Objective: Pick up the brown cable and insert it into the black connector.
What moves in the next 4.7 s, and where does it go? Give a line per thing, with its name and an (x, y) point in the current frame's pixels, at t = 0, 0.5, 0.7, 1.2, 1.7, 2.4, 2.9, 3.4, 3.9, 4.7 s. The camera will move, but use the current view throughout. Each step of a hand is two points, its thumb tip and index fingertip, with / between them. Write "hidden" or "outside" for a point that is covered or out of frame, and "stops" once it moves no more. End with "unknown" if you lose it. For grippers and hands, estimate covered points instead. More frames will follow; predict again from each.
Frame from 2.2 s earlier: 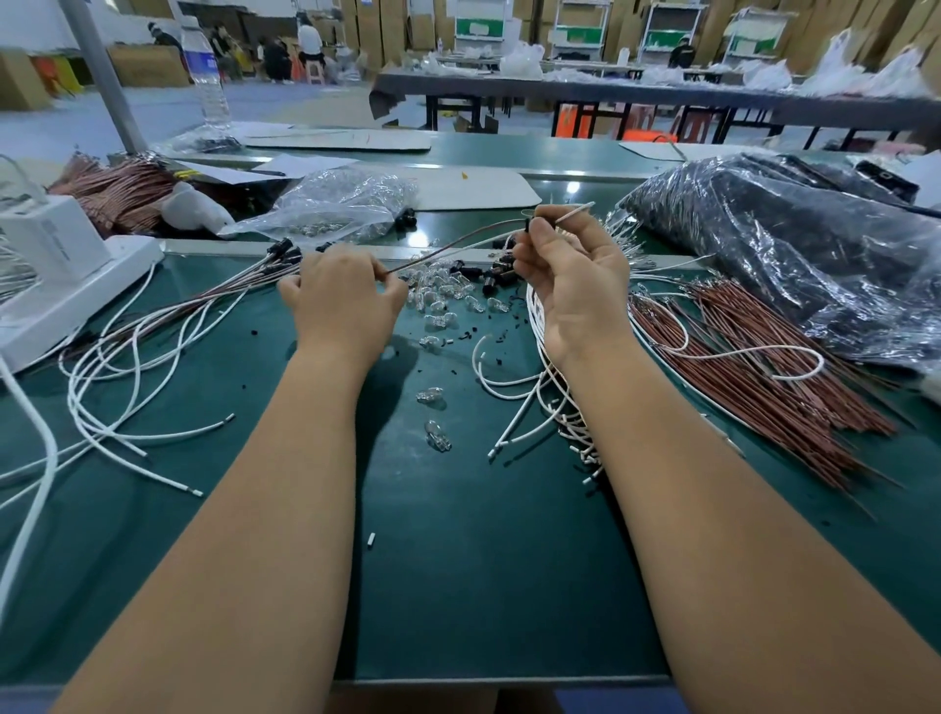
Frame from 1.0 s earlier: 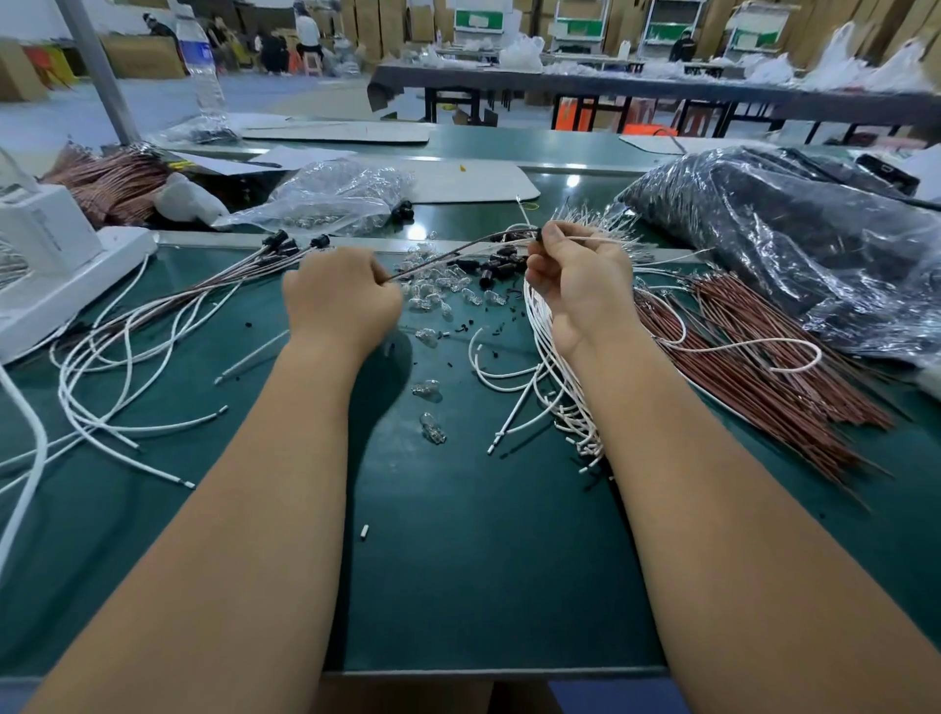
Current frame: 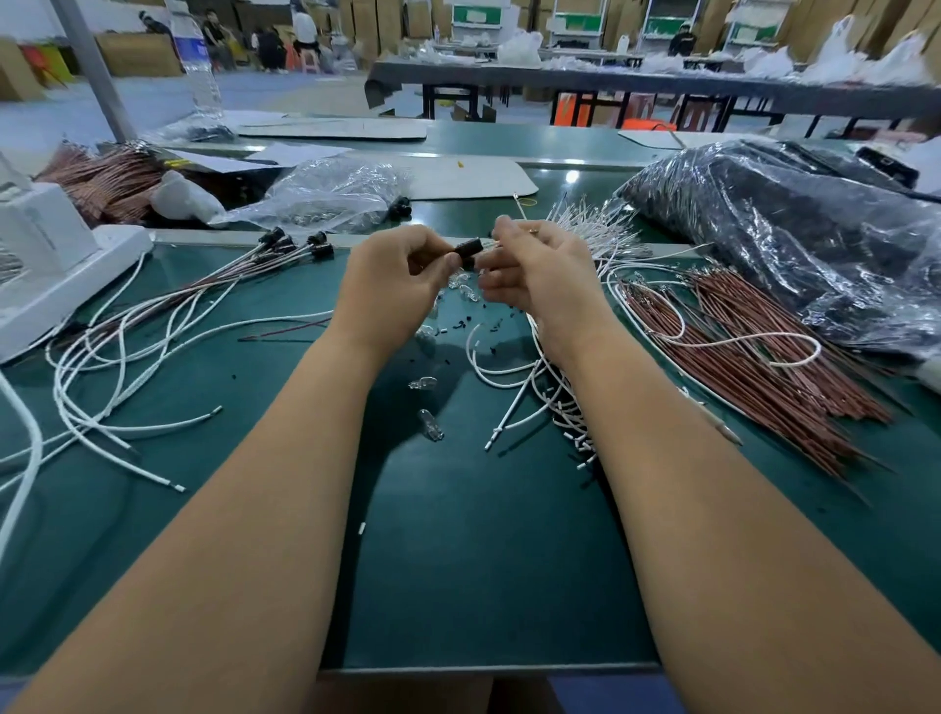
black connector: (469, 250) (475, 249) (481, 249) (484, 253) (479, 244) (476, 260) (443, 239) (464, 273) (471, 273) (474, 278)
brown cable: (312, 327) (311, 333) (313, 334) (316, 331) (316, 329) (292, 356) (293, 360) (303, 356) stops
white cable: (294, 317) (288, 314) (289, 311) (289, 311) (286, 307) (281, 309) (277, 299) stops
left hand: (452, 257)/(451, 260) (461, 259)/(459, 263) (466, 258)/(462, 268) (468, 262)/(470, 262) (463, 250)/(462, 256) (462, 272)/(472, 273) (430, 250)/(440, 261) (450, 280)/(458, 293) (455, 279)/(462, 286) (457, 282)/(465, 289)
right hand: (497, 225)/(495, 238) (522, 233)/(513, 237) (513, 234)/(501, 240) (506, 244)/(499, 249) (520, 222)/(500, 243) (483, 255)/(494, 252) (508, 293)/(474, 283) (505, 233)/(498, 220) (539, 245)/(542, 243) (493, 261)/(496, 272)

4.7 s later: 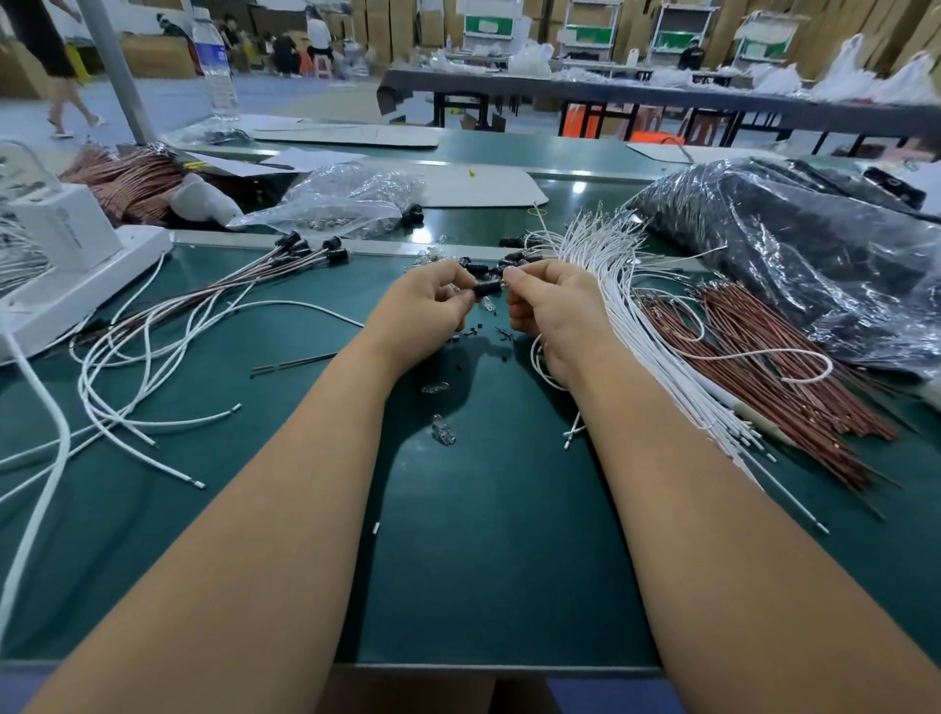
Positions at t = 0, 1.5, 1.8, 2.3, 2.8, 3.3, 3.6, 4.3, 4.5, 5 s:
black connector: (487, 287) (443, 262) (463, 257) (487, 284) (489, 286) (493, 292) (490, 292) (491, 292) (492, 294) (492, 284)
left hand: (470, 290)/(478, 297) (428, 268)/(430, 287) (450, 267)/(457, 287) (474, 290)/(480, 304) (475, 291)/(478, 303) (480, 297)/(482, 309) (478, 296)/(479, 313) (479, 296)/(479, 310) (483, 298)/(482, 313) (480, 289)/(482, 305)
right hand: (506, 271)/(509, 281) (442, 336)/(434, 332) (499, 267)/(496, 275) (509, 261)/(509, 273) (509, 266)/(512, 279) (505, 271)/(507, 282) (500, 274)/(507, 289) (503, 274)/(509, 287) (501, 272)/(508, 289) (502, 266)/(510, 282)

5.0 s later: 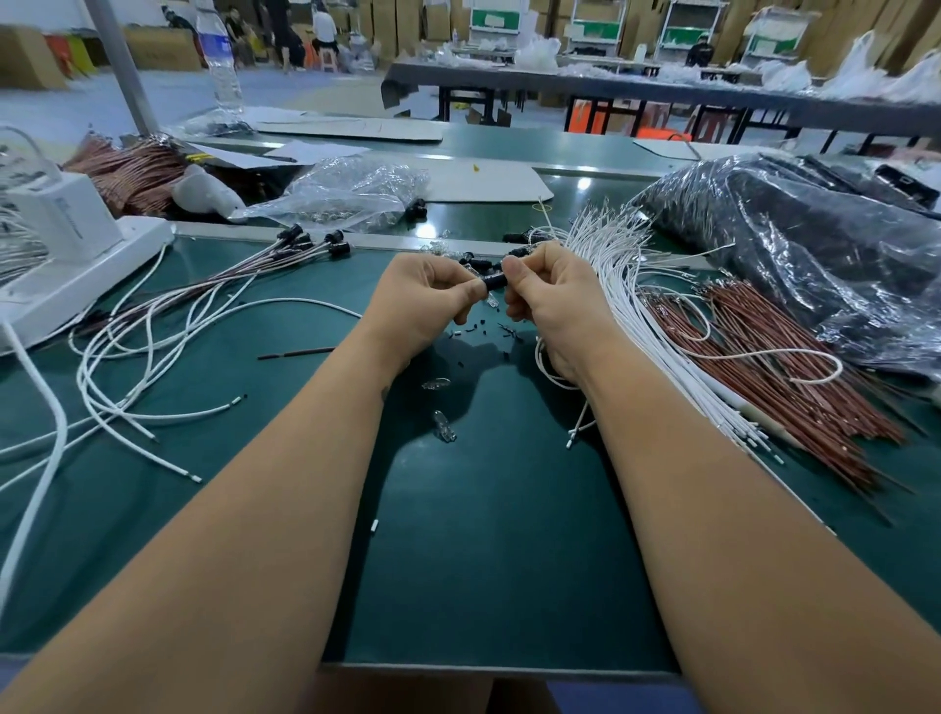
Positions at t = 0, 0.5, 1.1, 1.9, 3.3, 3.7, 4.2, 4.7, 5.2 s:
black connector: (496, 280) (497, 279) (489, 282) (492, 282) (499, 271) (496, 266) (481, 250) (452, 233) (485, 264)
brown cable: (315, 352) (318, 361) (308, 364) (310, 362) (313, 361) (319, 364) (378, 329) (442, 293) (390, 328)
left hand: (483, 284)/(485, 301) (480, 282)/(487, 297) (466, 285)/(479, 297) (481, 283)/(484, 299) (483, 268)/(487, 286) (481, 265)/(482, 291) (467, 261)/(481, 244) (460, 246)/(473, 239) (469, 272)/(476, 272)
right hand: (506, 261)/(514, 277) (529, 252)/(526, 263) (515, 264)/(512, 281) (517, 254)/(511, 276) (512, 250)/(520, 271) (513, 254)/(512, 260) (529, 257)/(529, 261) (516, 260)/(520, 264) (520, 258)/(518, 258)

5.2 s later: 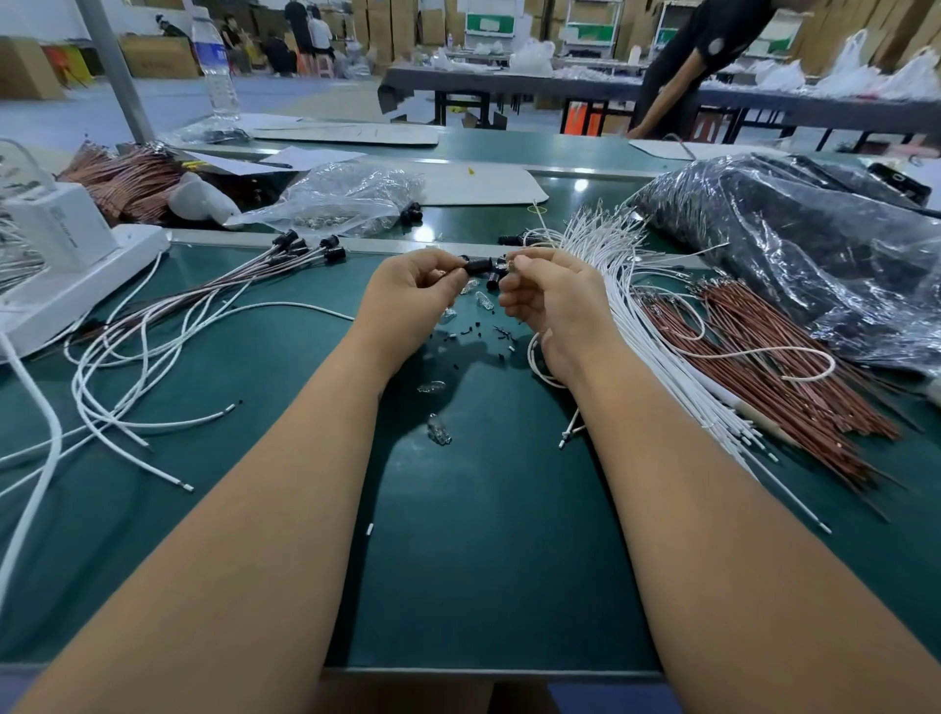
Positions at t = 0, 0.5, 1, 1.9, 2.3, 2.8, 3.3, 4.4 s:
black connector: (478, 266) (483, 276) (477, 283) (488, 288) (485, 291) (485, 289) (486, 274) (495, 262)
brown cable: (382, 332) (333, 367) (285, 400) (299, 381) (290, 378) (288, 377) (295, 380) (309, 380)
left hand: (463, 275)/(469, 275) (470, 282)/(478, 282) (463, 288)/(472, 292) (480, 292)/(485, 286) (472, 294)/(476, 302) (473, 291)/(472, 302) (476, 271)/(497, 274) (480, 276)/(491, 281)
right hand: (512, 260)/(510, 260) (507, 259)/(508, 272) (495, 274)/(502, 282) (496, 273)/(502, 278) (489, 282)/(494, 289) (488, 275)/(493, 287) (489, 260)/(503, 276) (530, 242)/(479, 251)

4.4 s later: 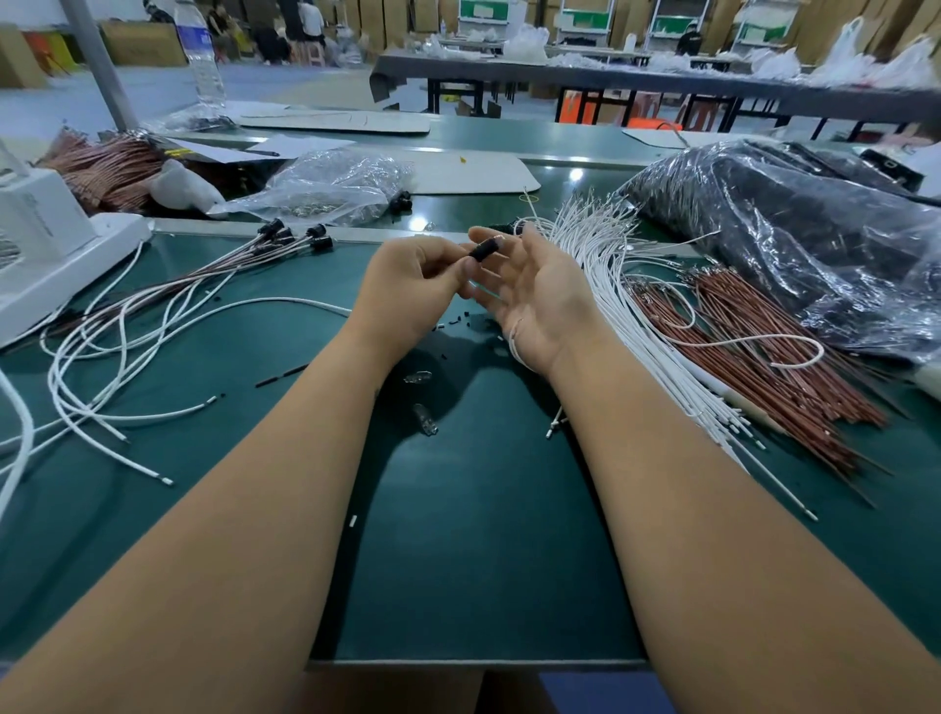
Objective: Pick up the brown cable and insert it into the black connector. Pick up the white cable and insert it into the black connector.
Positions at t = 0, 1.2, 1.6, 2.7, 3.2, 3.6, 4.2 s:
black connector: (484, 249) (525, 233) (387, 221) (351, 236) stops
brown cable: (294, 371) (451, 264) (250, 195) (235, 267) stops
white cable: (285, 300) (232, 327) (218, 200) (168, 307) stops
white cable: hidden hidden hidden hidden (583, 241) (640, 189) (700, 192)
left hand: (470, 265)/(480, 270) (432, 278)/(437, 305) (200, 211)/(216, 210) (451, 288)/(474, 288) (499, 269)/(516, 280) (481, 258)/(503, 272) (480, 272)/(484, 278)
right hand: (521, 229)/(469, 239) (529, 220)/(504, 222) (483, 238)/(471, 235) (604, 288)/(606, 289) (584, 221)/(583, 238) (631, 202)/(639, 200) (617, 217)/(543, 239)

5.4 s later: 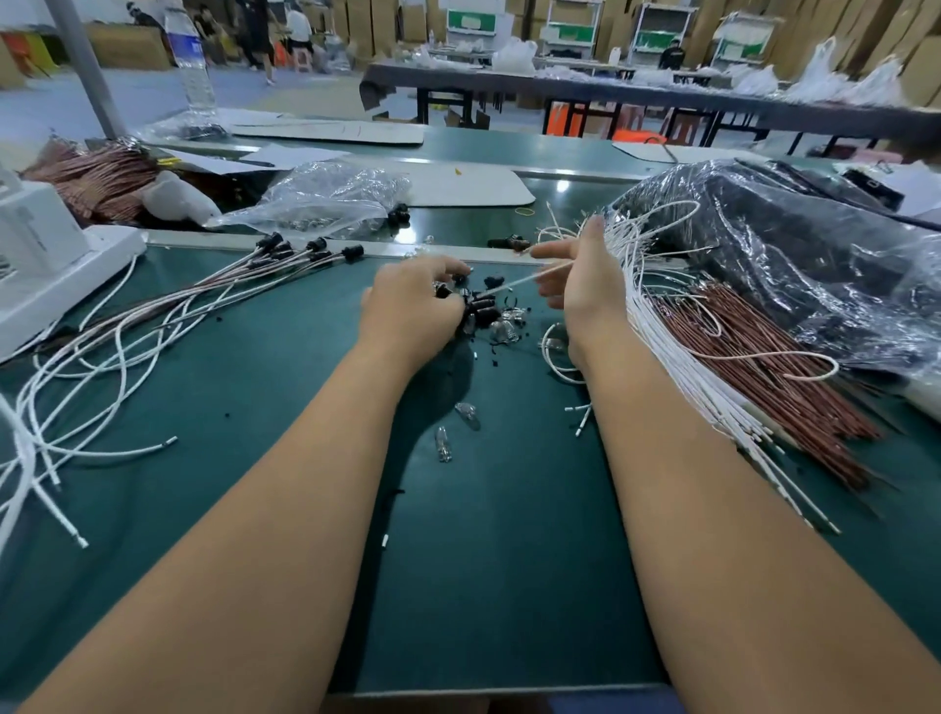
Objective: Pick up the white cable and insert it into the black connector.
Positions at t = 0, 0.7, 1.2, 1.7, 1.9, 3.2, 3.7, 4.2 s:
white cable: (640, 225) (645, 262) (649, 256) (649, 256) (651, 259) (570, 259) (418, 268) (467, 257)
black connector: hidden (458, 278) (443, 262) (443, 263) (456, 269) (461, 278) hidden hidden
left hand: (449, 297)/(470, 267) (454, 282)/(465, 265) (434, 275)/(437, 258) (436, 275)/(437, 256) (453, 281)/(453, 256) (466, 274)/(464, 248) (300, 284)/(321, 262) (409, 268)/(420, 275)
right hand: (599, 220)/(528, 262) (517, 257)/(526, 250) (519, 266)/(521, 257) (509, 273)/(512, 263) (513, 269)/(516, 262) (470, 277)/(473, 272) (518, 259)/(520, 249) (528, 252)/(532, 249)

